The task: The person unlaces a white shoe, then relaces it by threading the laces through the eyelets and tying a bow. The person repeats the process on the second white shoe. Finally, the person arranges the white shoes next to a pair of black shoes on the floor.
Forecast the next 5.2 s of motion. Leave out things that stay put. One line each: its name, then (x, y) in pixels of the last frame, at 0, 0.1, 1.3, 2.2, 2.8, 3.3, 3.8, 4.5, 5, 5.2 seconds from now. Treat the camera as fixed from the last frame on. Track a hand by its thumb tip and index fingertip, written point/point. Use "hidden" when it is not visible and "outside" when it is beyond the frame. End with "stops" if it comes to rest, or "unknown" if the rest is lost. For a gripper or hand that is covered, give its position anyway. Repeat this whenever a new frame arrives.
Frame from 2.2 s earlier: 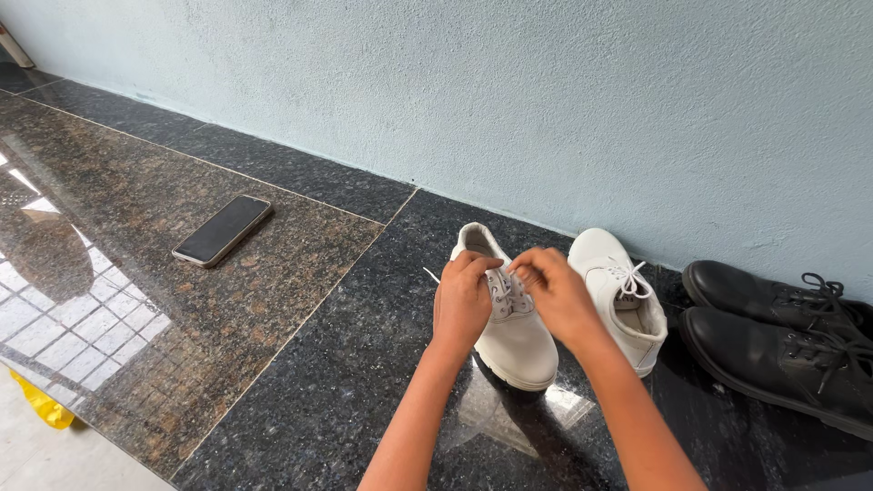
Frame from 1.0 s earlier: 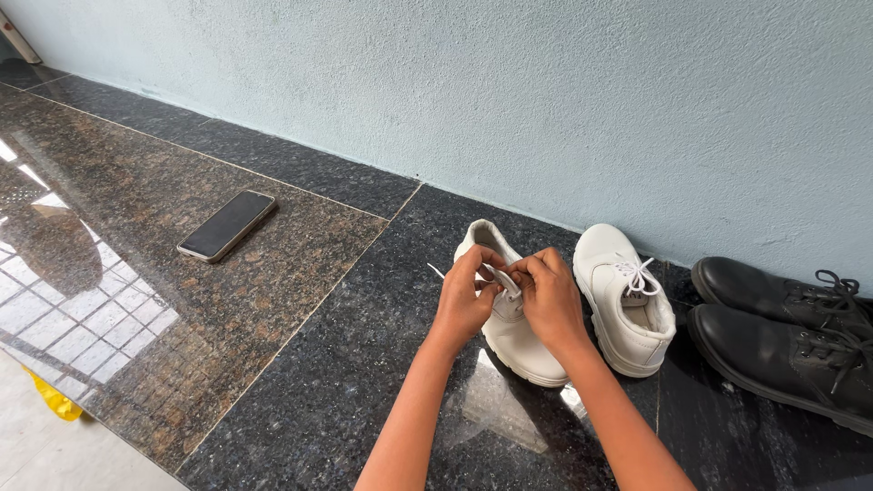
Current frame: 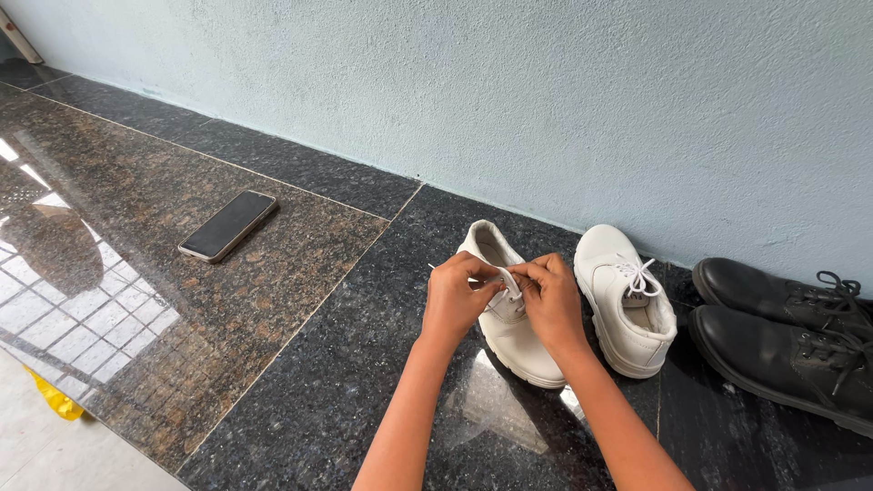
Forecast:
white shoelace: (507, 286) (509, 286) (435, 268) (509, 281) (509, 284) (511, 279) (513, 284) (519, 291) (512, 285) (514, 286)
left hand: (501, 284)/(495, 272) (501, 283)/(496, 275) (351, 240)/(351, 239) (469, 247)/(481, 236) (476, 247)/(481, 252) (507, 268)/(506, 264) (507, 274)/(502, 271) (512, 276)/(508, 276) (487, 259)/(492, 249) (464, 250)/(468, 244)
right hand: (514, 278)/(509, 270) (514, 279)/(508, 270) (484, 325)/(485, 308) (542, 261)/(545, 250) (540, 260)/(530, 262) (514, 271)/(529, 264) (525, 275)/(526, 273) (527, 271)/(519, 268) (534, 265)/(534, 268) (565, 249)/(563, 252)

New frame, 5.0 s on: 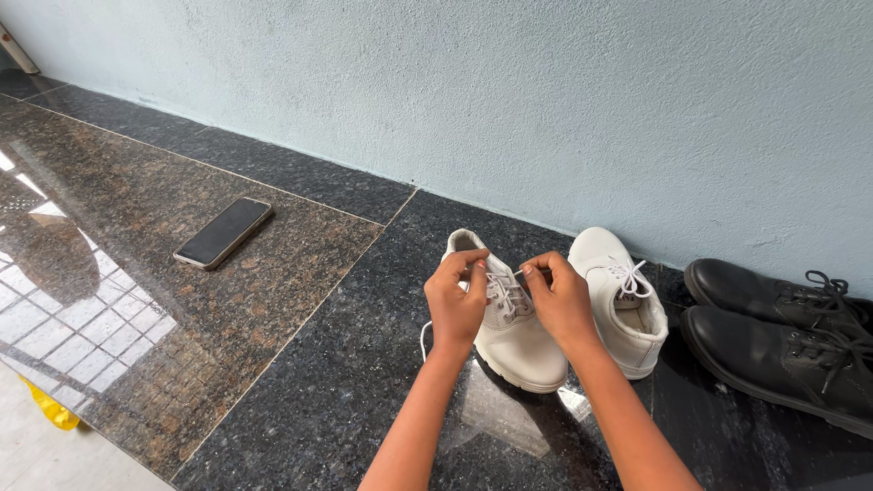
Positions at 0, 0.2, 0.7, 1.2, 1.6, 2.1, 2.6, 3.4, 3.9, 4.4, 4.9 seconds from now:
white shoe: (511, 322) (511, 321) (509, 321) (511, 320) (509, 324) (499, 324) (492, 323) (511, 325) stops
left hand: (480, 264)/(486, 254) (457, 254)/(461, 248) (479, 289)/(478, 276) (470, 285)/(469, 281) (476, 278)/(480, 282) (454, 269)/(458, 275) (463, 270)/(460, 274) (496, 278)/(491, 279) (486, 273)/(483, 283) (493, 274)/(488, 282) (496, 276)/(490, 283)
right hand: (527, 269)/(527, 272) (558, 252)/(556, 256) (633, 223)/(626, 220) (554, 254)/(544, 244) (525, 294)/(529, 295) (551, 269)/(546, 273) (530, 274)/(530, 253) (544, 274)/(548, 280) (548, 275)/(548, 279) (516, 322)/(513, 310) (524, 309)/(526, 299)

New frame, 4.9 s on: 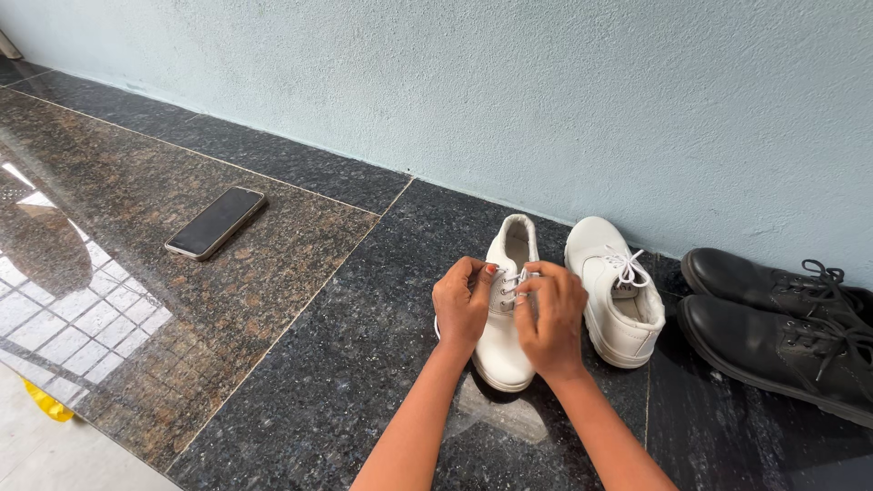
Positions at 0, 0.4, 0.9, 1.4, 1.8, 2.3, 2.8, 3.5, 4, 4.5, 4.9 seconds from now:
white shoelace: (510, 284) (514, 281) (515, 284) (513, 281) (515, 282) (520, 284) (515, 289) (518, 316) (512, 291) (511, 297) (516, 287)
left hand: (491, 265)/(485, 272) (492, 265)/(486, 272) (493, 266)/(488, 273) (495, 267)/(489, 272) (494, 265)/(488, 271) (488, 266)/(486, 273) (494, 270)/(482, 273) (530, 271)/(502, 268) (503, 250)/(499, 243) (480, 274)/(481, 257) (501, 266)/(510, 263)
right hand: (520, 299)/(521, 288) (510, 299)/(509, 294) (535, 300)/(538, 286) (523, 291)/(534, 284) (535, 277)/(550, 257) (562, 270)/(559, 280) (543, 266)/(535, 270) (517, 281)/(511, 298) (527, 275)/(507, 286) (519, 285)/(518, 278) (530, 285)/(530, 273)

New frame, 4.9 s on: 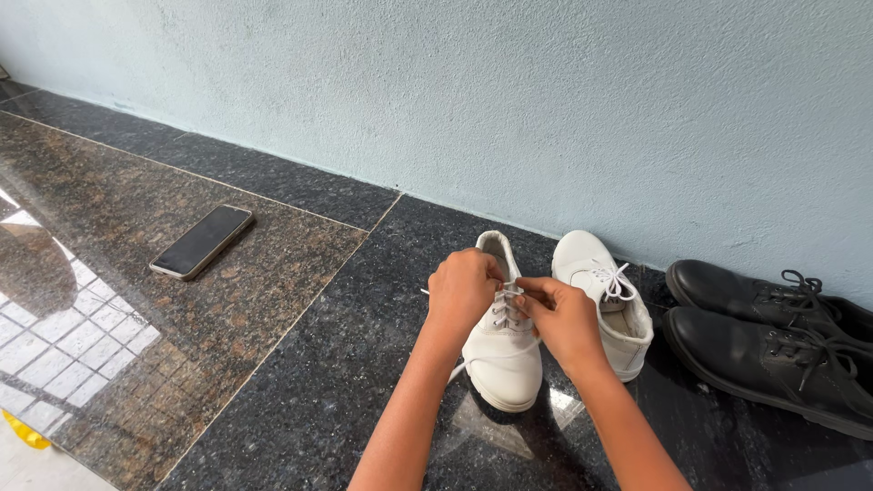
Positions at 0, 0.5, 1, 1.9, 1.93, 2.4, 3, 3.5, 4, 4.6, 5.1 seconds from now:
white shoelace: (505, 303) (511, 296) (511, 291) (509, 287) (510, 286) (501, 293) stops
left hand: (490, 282)/(498, 279) (495, 281)/(503, 273) (508, 276)/(507, 270) (498, 279)/(495, 281) (497, 279)/(495, 281) (498, 279)/(496, 281) (487, 271)/(484, 275) (487, 271)/(479, 276) (478, 279)/(478, 279) (476, 275)/(472, 279) (501, 290)/(499, 278)
right hand: (519, 301)/(518, 289) (526, 269)/(518, 266) (519, 270)/(519, 268) (539, 293)/(532, 290) (551, 276)/(543, 280) (509, 285)/(512, 278) (519, 279)/(519, 285) (531, 274)/(528, 284) (532, 276)/(528, 286) (530, 278)/(526, 285) (506, 281)/(510, 284)

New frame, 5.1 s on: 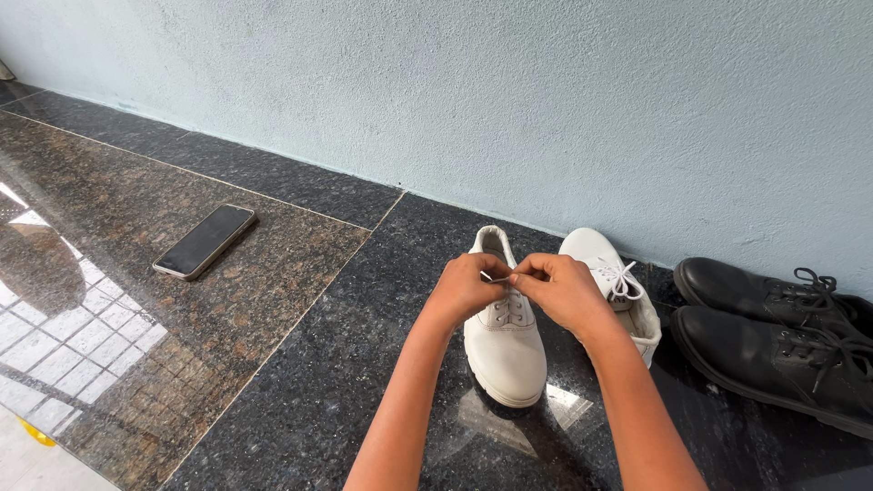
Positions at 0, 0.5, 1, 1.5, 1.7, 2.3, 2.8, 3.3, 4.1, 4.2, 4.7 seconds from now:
left hand: (506, 290)/(504, 278) (517, 265)/(516, 259) (513, 276)/(509, 275) (514, 280)/(511, 279) (514, 289)/(507, 282) (514, 291)/(509, 277) (513, 292)/(514, 280) (512, 294)/(515, 285) (513, 289)/(514, 278) stops
right hand: (511, 281)/(515, 284) (530, 261)/(530, 262) (532, 273)/(528, 259) (520, 283)/(527, 280) (521, 287)/(530, 282) (528, 284)/(538, 286) (549, 284)/(535, 270) (566, 238)/(558, 229) (526, 285)/(522, 276) stops

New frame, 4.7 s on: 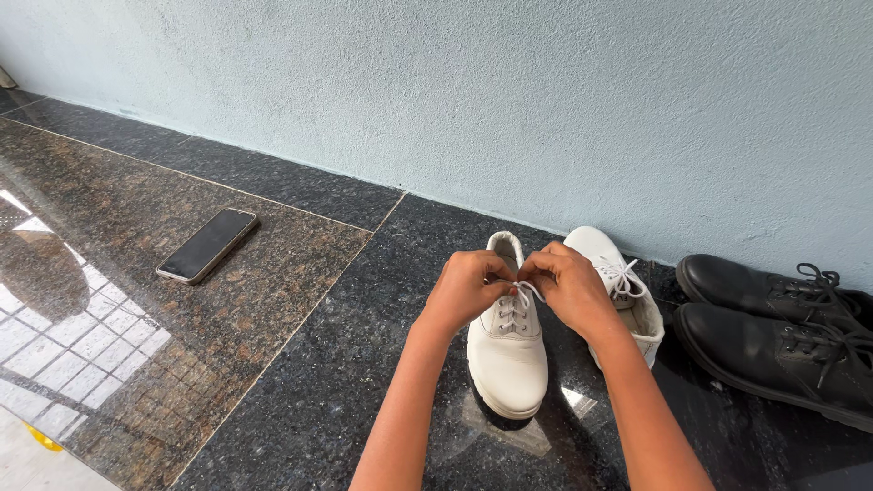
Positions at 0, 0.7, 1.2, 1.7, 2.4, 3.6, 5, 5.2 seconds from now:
white shoe: (507, 333) (506, 332) (507, 332) (505, 332) (516, 350) (522, 336) stops
white shoelace: (518, 296) (517, 293) (515, 296) (522, 295) (526, 340) (535, 289) (532, 296) (531, 296)
left hand: (514, 290)/(511, 277) (508, 286)/(509, 277) (509, 286)/(509, 276) (512, 288)/(513, 282) (525, 307)/(533, 300) (528, 297)/(528, 285) (521, 287)/(524, 281) (523, 287)/(523, 280)
right hand: (530, 280)/(522, 275) (532, 270)/(525, 258) (524, 303)/(526, 286) (542, 242)/(534, 239) (550, 230)/(495, 256) (576, 232)/(584, 219) (545, 282)/(537, 278) (546, 282)/(536, 273)

